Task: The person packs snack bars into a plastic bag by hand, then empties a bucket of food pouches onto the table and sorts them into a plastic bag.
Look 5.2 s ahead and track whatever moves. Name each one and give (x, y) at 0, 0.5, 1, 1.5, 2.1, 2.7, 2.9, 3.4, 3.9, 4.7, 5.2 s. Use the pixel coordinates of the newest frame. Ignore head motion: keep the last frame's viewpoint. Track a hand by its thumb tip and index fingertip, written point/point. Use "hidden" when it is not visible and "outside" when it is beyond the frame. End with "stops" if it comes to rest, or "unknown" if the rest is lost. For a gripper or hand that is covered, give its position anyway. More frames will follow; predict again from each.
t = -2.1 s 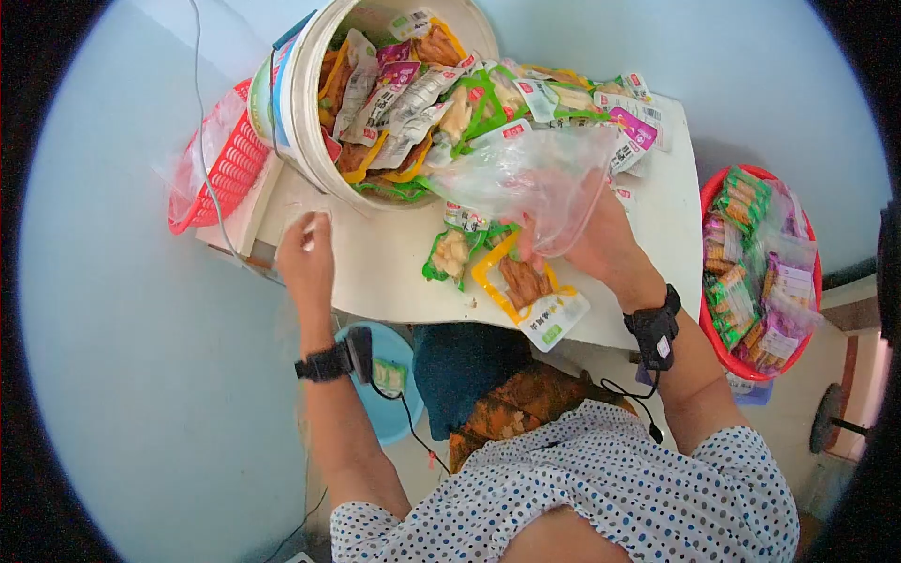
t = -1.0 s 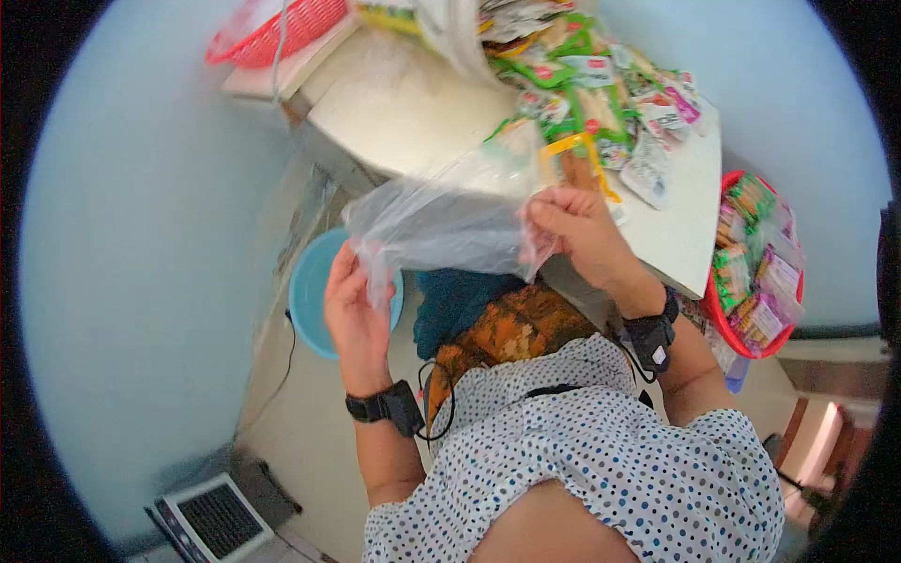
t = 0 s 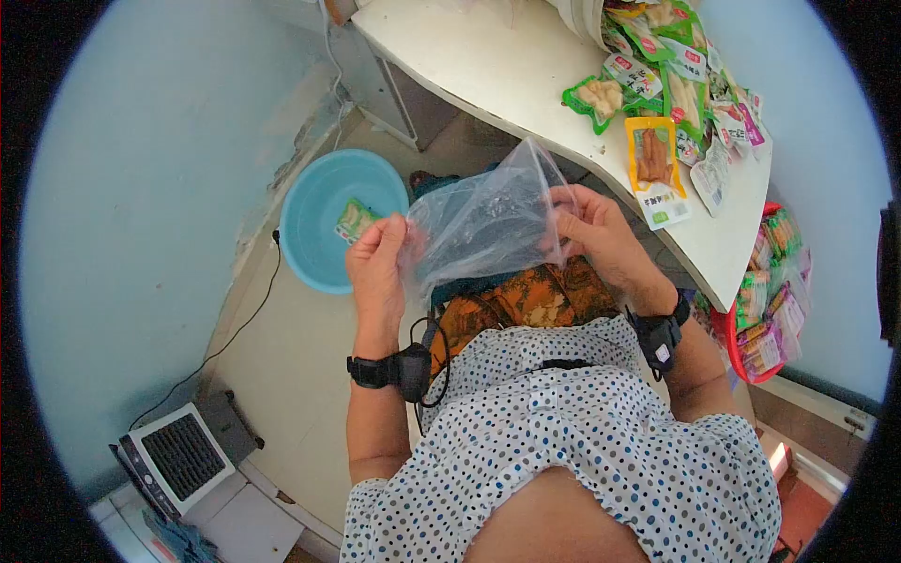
clear plastic zip bag: (481, 225) (495, 226) (485, 237) (489, 241) (483, 242) (530, 55) (541, 40) (546, 33) (534, 42) (545, 48) (547, 46)
yellow-edged snack pouch: (656, 169) (656, 169) (656, 169) (656, 169) (656, 169) (656, 169) (656, 169) (656, 169) (647, 154) (757, 168) (746, 178)
left hand: (395, 219)/(408, 220) (387, 193)/(394, 186) (411, 248)/(422, 257) (418, 243)/(431, 255) (391, 232)/(402, 245) (568, 133)/(550, 78) (569, 132)/(560, 93) (560, 109)/(557, 74) (558, 98)/(559, 85) (567, 90)/(564, 77) (565, 85)/(562, 70)
right hand: (553, 212)/(540, 203) (569, 251)/(567, 237) (572, 250)/(573, 242) (555, 230)/(572, 171) (565, 221)/(568, 225) (592, 99)/(589, 97) (597, 100)/(591, 91) (648, 101)/(637, 82) (646, 200)/(663, 136) (756, 181)/(762, 168) (734, 180)/(741, 185)

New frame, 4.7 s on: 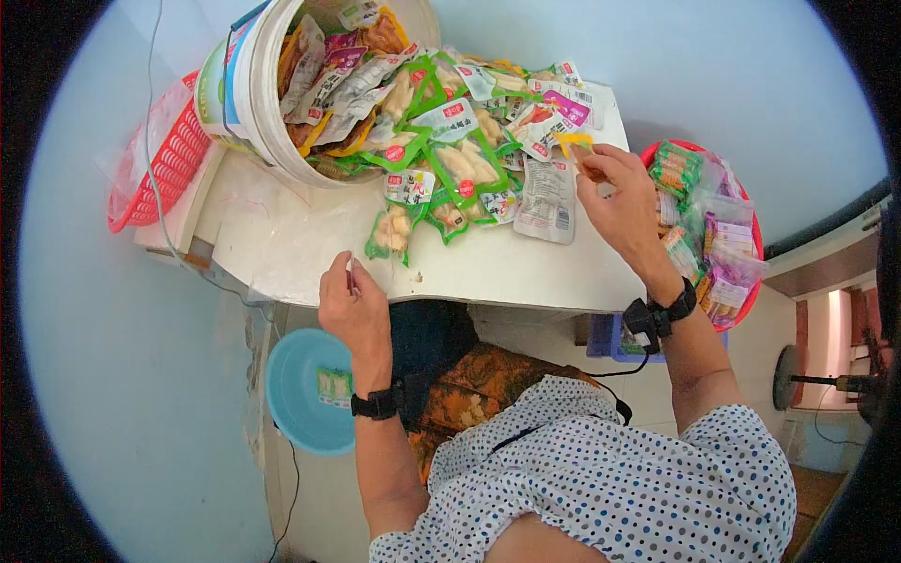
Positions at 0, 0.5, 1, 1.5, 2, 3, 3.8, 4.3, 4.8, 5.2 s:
clear plastic zip bag: (317, 246) (317, 241) (310, 244) (310, 248) (303, 273) (311, 252) (322, 260) (323, 257) (320, 256) (302, 258)
yellow-edged snack pouch: (584, 162) (582, 177) (589, 193) stops
purple and white snack pouch: (549, 122) (549, 122) (546, 129) (582, 127) (432, 271) (353, 272) (358, 278) (359, 276) (363, 277) (334, 284)
purple and white snack pouch: (546, 200) (546, 200) (546, 200) (546, 200) (546, 200) (546, 200) (535, 185) (543, 160) (548, 160) (438, 247)
left hand: (355, 264)/(346, 253) (351, 260)/(342, 249) (352, 271)/(345, 258) (352, 276)/(346, 269) (354, 281)/(348, 274) (366, 263)/(361, 254) (371, 271)/(366, 261) (374, 269)/(367, 260) (372, 270)/(368, 259) (366, 274)/(359, 261)
right hand: (587, 181)/(588, 160) (568, 192)/(585, 183) (559, 117)/(574, 105) (616, 106)/(613, 101) (465, 254)/(451, 228) (390, 277)/(380, 243) (545, 219)/(545, 200) (552, 195)/(546, 175) (601, 160)/(583, 147) (481, 244)/(462, 230)

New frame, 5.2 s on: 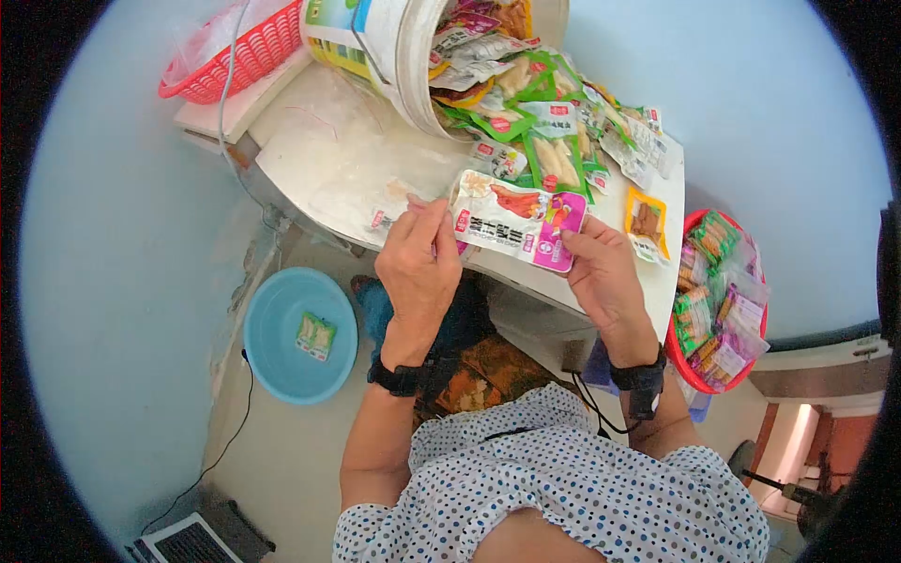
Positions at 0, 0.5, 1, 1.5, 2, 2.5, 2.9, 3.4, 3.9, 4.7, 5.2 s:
clear plastic zip bag: (383, 180) (371, 189) (376, 194) (401, 200) (417, 194) (412, 190) (414, 191) (411, 193) (412, 191) (397, 192) (371, 200)
purple and white snack pouch: (401, 220) (381, 221) (378, 222) (410, 229) (407, 224) (377, 203) (374, 204) (373, 208) (375, 209) (367, 212) (350, 214)
purple and white snack pouch: (518, 221) (478, 214) (422, 198) (420, 201) (432, 191) (415, 173) (414, 171) (409, 173) (409, 171) (390, 186) (358, 190)
purple and white snack pouch: (628, 158) (628, 158) (628, 158) (628, 158) (628, 158) (628, 158) (628, 158) (628, 160) (645, 152) (531, 261) (443, 232)
left hand: (443, 220)/(442, 205) (445, 215)/(446, 196) (446, 226)/(443, 206) (466, 251)/(431, 205) (462, 243)/(443, 202) (422, 244)/(421, 213) (449, 231)/(447, 203) (456, 225)/(448, 201) (465, 219)/(452, 198) (429, 241)/(422, 228) (436, 236)/(432, 222)
right hand: (567, 231)/(553, 212) (518, 230)/(502, 202) (466, 223)/(472, 190) (488, 197)/(492, 153) (487, 192)/(483, 174) (489, 203)/(483, 189) (554, 188)/(552, 164) (641, 190)/(647, 180) (672, 160)/(668, 159) (588, 246)/(574, 245) (487, 225)/(470, 224)

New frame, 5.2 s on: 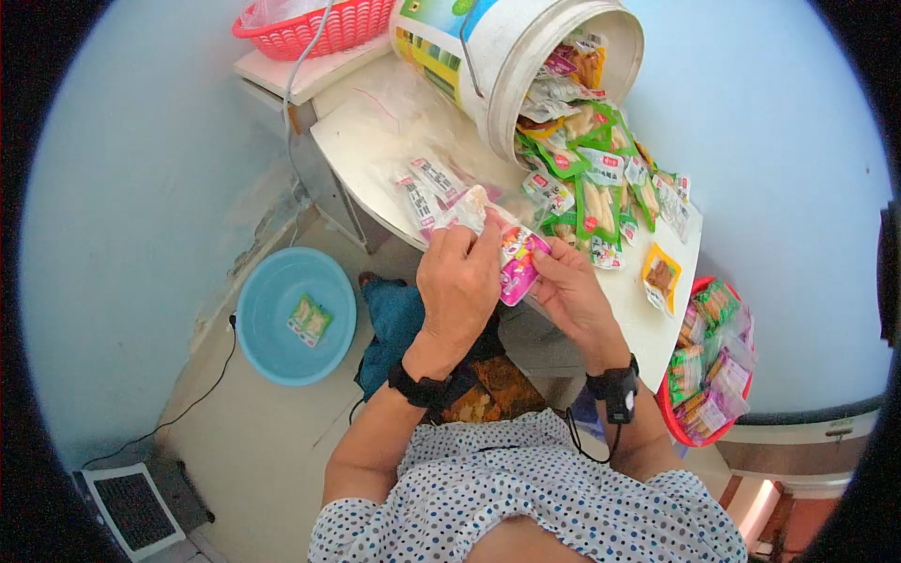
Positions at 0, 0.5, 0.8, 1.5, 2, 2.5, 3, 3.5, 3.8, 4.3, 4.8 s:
clear plastic zip bag: (443, 194) (437, 195) (445, 193) (484, 195) (488, 191) (480, 195) (456, 193) (455, 189) (468, 185) stops
purple and white snack pouch: (441, 180) (459, 178) (471, 176) (493, 174) (497, 171) (490, 175) (474, 181) (476, 181) hidden hidden hidden
purple and white snack pouch: (496, 242) (431, 197) (435, 198) (454, 196) (449, 188) (444, 190) (426, 194) (426, 189) (439, 186) (434, 194) (442, 197)
purple and white snack pouch: (673, 207) (673, 207) (673, 207) (674, 206) (666, 204) (687, 219) (630, 276) (538, 286) (524, 294) (495, 207) (481, 184)
left hand: (494, 243)/(495, 229) (489, 242)/(489, 231) (485, 239)/(485, 229) (494, 242)/(496, 219) (502, 240)/(509, 208) (497, 234)/(502, 214) (489, 238)/(490, 222) (474, 241)/(477, 222) (493, 242)/(501, 221) (498, 248)/(505, 229) (507, 252)/(513, 237)
right hand: (539, 245)/(524, 241) (462, 211)/(451, 198) (468, 221)/(468, 199) (683, 219)/(696, 209) (667, 227)/(675, 221) (707, 209)/(702, 222) (657, 275)/(650, 268) (569, 270)/(560, 261) (552, 267)/(538, 264) (528, 227)/(516, 197) (515, 218)/(533, 212)

